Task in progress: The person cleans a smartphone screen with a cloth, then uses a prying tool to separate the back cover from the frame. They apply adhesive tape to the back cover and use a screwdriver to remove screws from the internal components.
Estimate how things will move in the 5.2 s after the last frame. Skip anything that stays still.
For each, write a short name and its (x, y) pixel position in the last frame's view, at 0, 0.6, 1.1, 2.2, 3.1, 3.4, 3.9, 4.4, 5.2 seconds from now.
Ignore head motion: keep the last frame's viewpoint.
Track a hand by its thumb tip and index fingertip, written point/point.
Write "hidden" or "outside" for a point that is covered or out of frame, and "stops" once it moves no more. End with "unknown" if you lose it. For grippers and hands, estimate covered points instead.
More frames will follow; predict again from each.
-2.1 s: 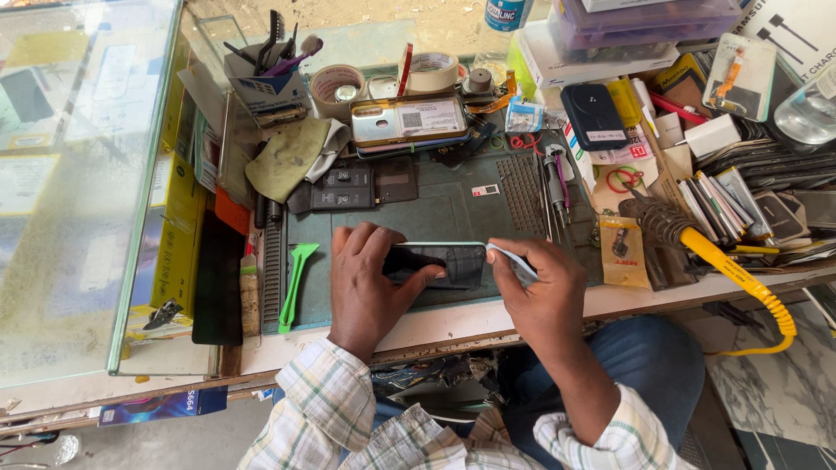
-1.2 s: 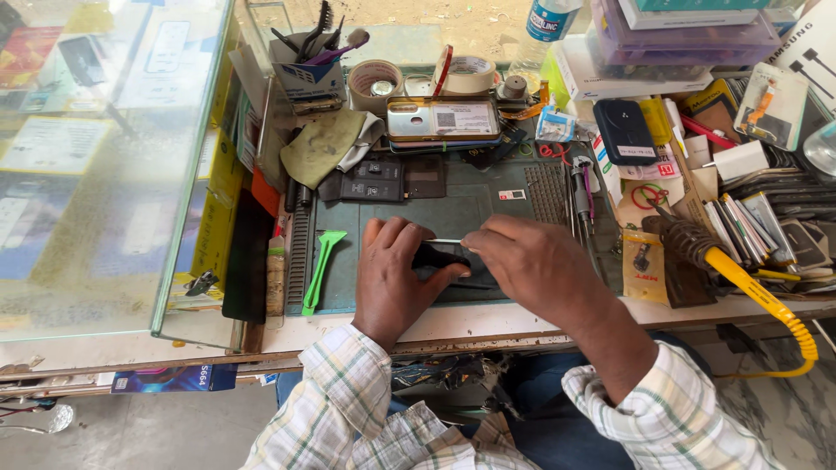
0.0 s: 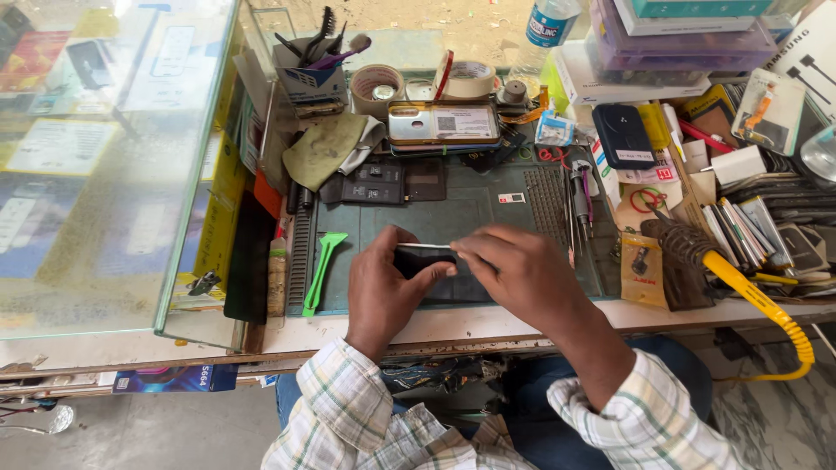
black smartphone body: (434, 260) (423, 272) (423, 267) (494, 226) (445, 228) (409, 227) (427, 243) (416, 241) (396, 267)
mint phone back cover with white interior: (431, 245) (421, 262) (416, 252) (504, 204) (437, 178) (422, 216) (427, 225) (435, 230) (474, 224)
flat gray-blue prying tool: hidden hidden hidden hidden (582, 207) (566, 230) (567, 240) stops
left hand: (454, 271)/(413, 252) (449, 280)/(414, 269) (443, 280)/(416, 244) (500, 247)/(488, 219) (453, 233)/(439, 212) (390, 218)/(389, 194) (417, 219)/(412, 210) (415, 221)/(423, 202) (377, 253)/(394, 210)
right hand: (466, 257)/(460, 244) (459, 290)/(444, 273) (445, 266)/(437, 252) (520, 220)/(516, 196) (552, 206)/(556, 185) (545, 233)/(554, 204) (484, 279)/(473, 249) (474, 265)/(456, 250) (516, 261)/(504, 246)

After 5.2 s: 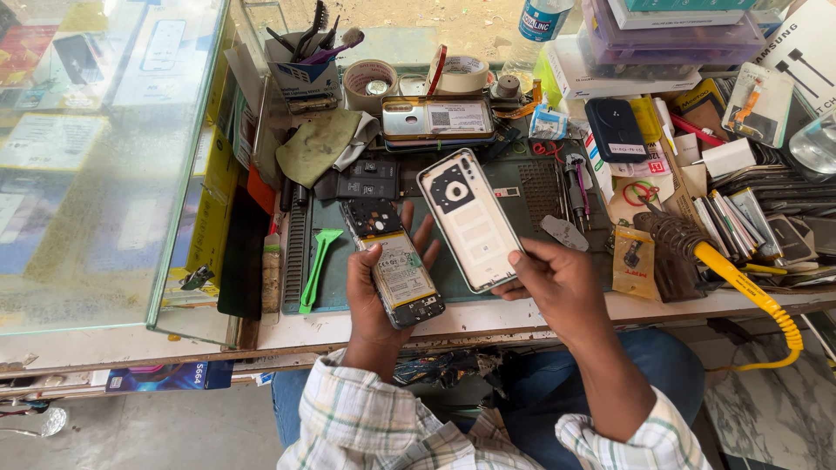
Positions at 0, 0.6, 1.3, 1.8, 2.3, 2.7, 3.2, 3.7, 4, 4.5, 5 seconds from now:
mint phone back cover with white interior: (472, 219) (498, 243) (503, 261) (499, 271) (485, 297) (482, 297) (478, 298) (473, 295) (482, 291) (493, 282) (498, 278)
left hand: (374, 248)/(392, 205) (389, 248)/(391, 257) (390, 264)/(357, 240) (430, 284)/(429, 259) (446, 294)/(450, 278) (445, 289)/(451, 285) (440, 285)/(446, 290) (452, 295)/(454, 282) (453, 292)/(457, 280) (443, 290)/(454, 281) (447, 291)/(459, 285)
right hand: (513, 256)/(501, 241) (537, 283)/(540, 249) (546, 309)/(548, 268) (548, 316)/(552, 277) (546, 344)/(542, 305) (542, 345)/(538, 304) (541, 343)/(537, 303) (537, 343)/(531, 302) (541, 337)/(538, 295) (554, 322)/(554, 281) (556, 305)/(555, 271)

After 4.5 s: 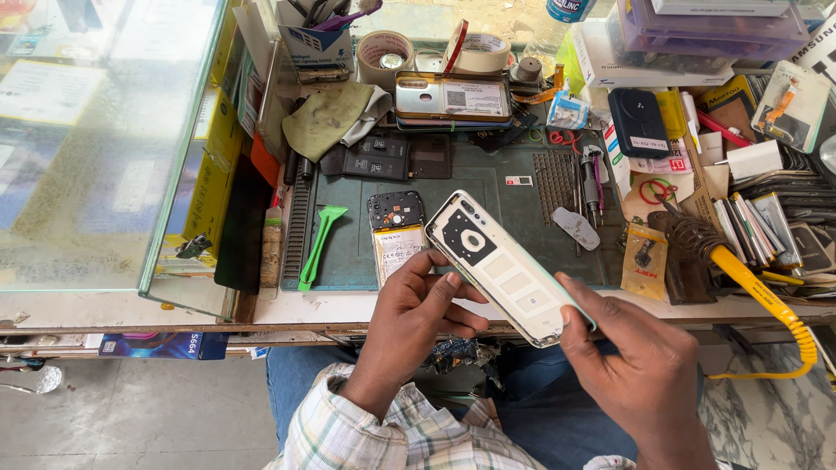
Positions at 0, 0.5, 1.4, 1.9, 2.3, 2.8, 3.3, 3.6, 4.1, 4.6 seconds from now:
mint phone back cover with white interior: (504, 269) (508, 266) (528, 275) (522, 283) (501, 211) (450, 236) (391, 235) (390, 237) (445, 239) (517, 249)
left hand: (452, 274)/(463, 266) (455, 275)/(468, 270) (465, 308)/(476, 271) (459, 305)/(475, 301) (417, 247)/(414, 180) (384, 220)/(385, 221) (328, 242)/(330, 246) (329, 246)/(331, 252) (383, 241)/(375, 237) (453, 246)/(439, 226)
right hand: (566, 314)/(570, 272) (569, 297)/(571, 262) (611, 287)/(601, 258) (608, 293)/(593, 266) (583, 221)/(567, 198) (520, 222)/(499, 206) (485, 264)/(493, 256) (525, 221)/(520, 216) (566, 171)/(564, 163) (580, 238)/(577, 226)

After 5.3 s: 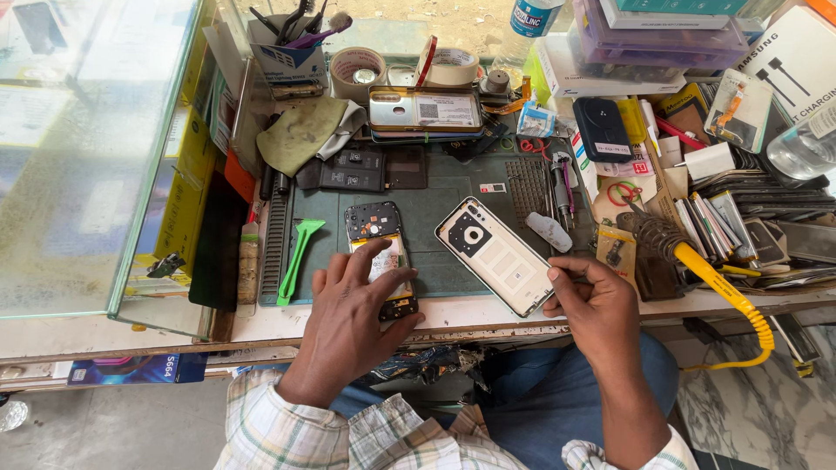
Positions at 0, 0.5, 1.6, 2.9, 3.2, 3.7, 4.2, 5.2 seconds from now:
cream masking tape roll: (451, 65) (451, 65) (451, 65) (459, 25) (422, 117) (401, 318) (404, 332) (404, 340)
left hand: (415, 320)/(411, 277) (402, 315)/(396, 268) (404, 319)/(395, 272) (410, 311)/(382, 277) (388, 297)/(357, 244) (416, 375)/(409, 346) (427, 380)/(425, 359) (427, 383)/(423, 365)
right hand: (552, 274)/(550, 264) (551, 273)/(553, 262) (553, 271)/(554, 262) (478, 39)/(481, 27) (473, 125)/(463, 111) (451, 345)/(448, 306) (460, 359)/(459, 340) (459, 374)/(458, 344)

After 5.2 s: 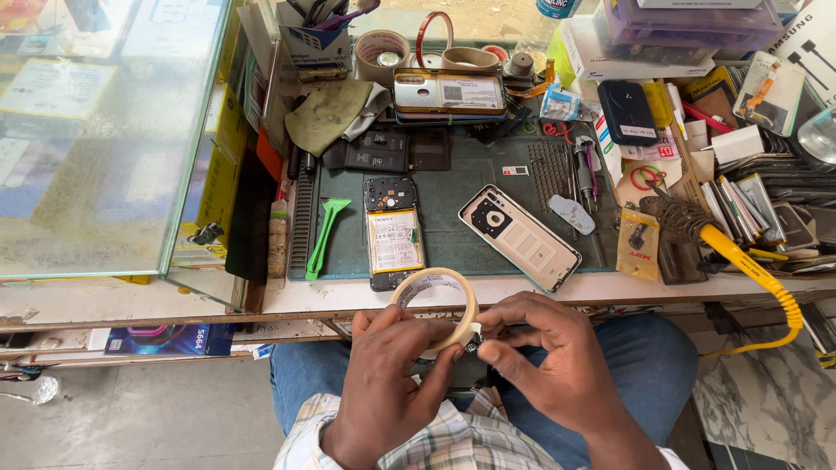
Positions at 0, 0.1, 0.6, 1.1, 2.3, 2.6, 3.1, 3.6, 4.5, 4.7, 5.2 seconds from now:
cream masking tape roll: (434, 311) (432, 310) (435, 315) (434, 316) (434, 311) (443, 310) (429, 299) (437, 153) (436, 77) stops
small piece of masking tape: hidden hidden hidden hidden (486, 337) (492, 341) (550, 310) (591, 309) (560, 307) (551, 331) (552, 331)
left hand: (454, 354)/(450, 336) (455, 355)/(453, 335) (461, 361)/(452, 341) (470, 355)/(451, 341) (463, 353)/(454, 333) (470, 361)/(464, 341) (457, 349)/(448, 341) (456, 181)/(450, 182) (563, 319)/(555, 298) (544, 347)/(535, 338) (540, 345)/(534, 337)
right hand: (486, 346)/(484, 318) (478, 344)/(481, 322) (489, 338)/(483, 333) (487, 348)/(481, 339) (501, 340)/(495, 333) (504, 340)/(502, 337) (564, 310)/(561, 306) (577, 314)/(582, 308) (562, 328)/(565, 311) (548, 343)/(550, 325) (560, 339)/(550, 334)

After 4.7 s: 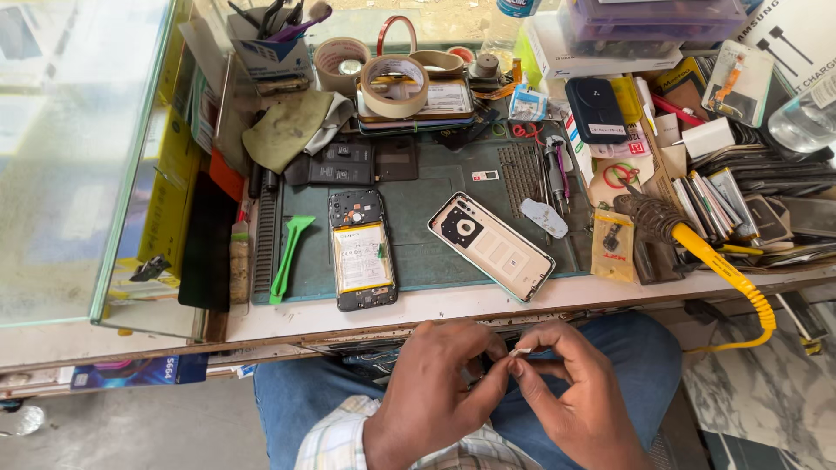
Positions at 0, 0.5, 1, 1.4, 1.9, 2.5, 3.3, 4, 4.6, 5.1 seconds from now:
mint phone back cover with white interior: (491, 247) (491, 247) (491, 247) (487, 246) (499, 252) (504, 258) (521, 233) stops
small piece of masking tape: (519, 352) (520, 353) hidden hidden hidden hidden (514, 279) (502, 299) stops
left hand: (507, 373)/(498, 365) (503, 373)/(498, 363) (488, 382)/(489, 371) (472, 371)/(472, 360) (453, 271)/(466, 267) (459, 277)/(467, 274) (481, 291)/(491, 271) (489, 317)/(498, 290) stops
right hand: (519, 363)/(521, 343) (532, 358)/(522, 353) (500, 294)/(524, 252) (498, 290)/(512, 251) (509, 295)/(527, 263) (519, 291)/(536, 259) (531, 288)/(516, 278) (516, 297)/(503, 289) (517, 296)/(505, 286) (520, 298)/(509, 283)

